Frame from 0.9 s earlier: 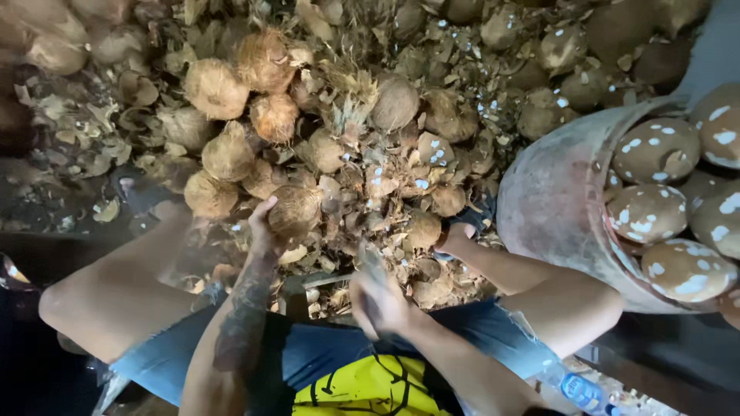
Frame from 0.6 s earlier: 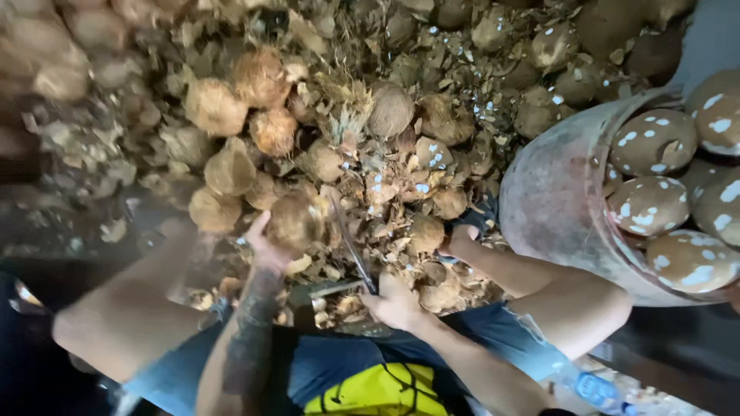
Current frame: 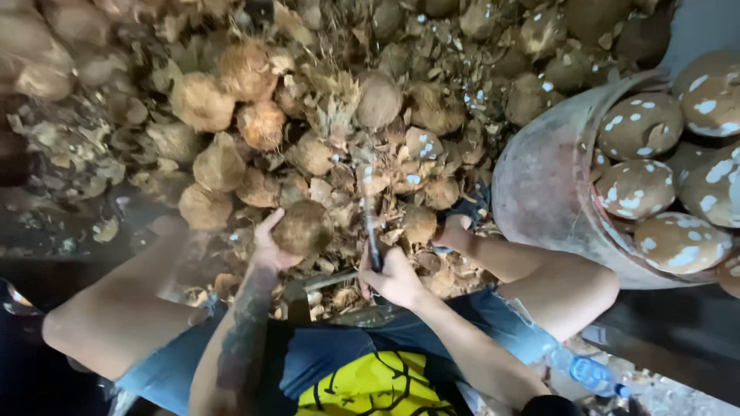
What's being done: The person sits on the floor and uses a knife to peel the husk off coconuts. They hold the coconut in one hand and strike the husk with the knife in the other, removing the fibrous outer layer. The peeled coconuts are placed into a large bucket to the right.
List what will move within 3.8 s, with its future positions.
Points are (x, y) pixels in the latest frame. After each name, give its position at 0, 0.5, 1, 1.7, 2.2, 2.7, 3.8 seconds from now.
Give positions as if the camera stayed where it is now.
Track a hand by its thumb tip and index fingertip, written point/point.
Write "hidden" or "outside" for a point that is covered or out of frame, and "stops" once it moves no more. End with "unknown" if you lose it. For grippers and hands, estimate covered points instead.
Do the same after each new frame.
large knife with dark handle: (371, 225) (366, 246) (336, 249) (351, 249) (341, 260) (347, 255) (427, 330)
left hand: (289, 214)/(305, 212) (278, 206)/(293, 212) (274, 203)/(293, 207) (260, 207)/(286, 209) (280, 207)/(295, 214) (273, 206)/(292, 210) (279, 212)/(295, 213)
right hand: (359, 282)/(365, 299) (349, 286)/(357, 291) (345, 303)/(357, 304) (359, 302)/(366, 309) (346, 305)/(358, 321) (343, 307)/(344, 300) (355, 307)/(359, 299)

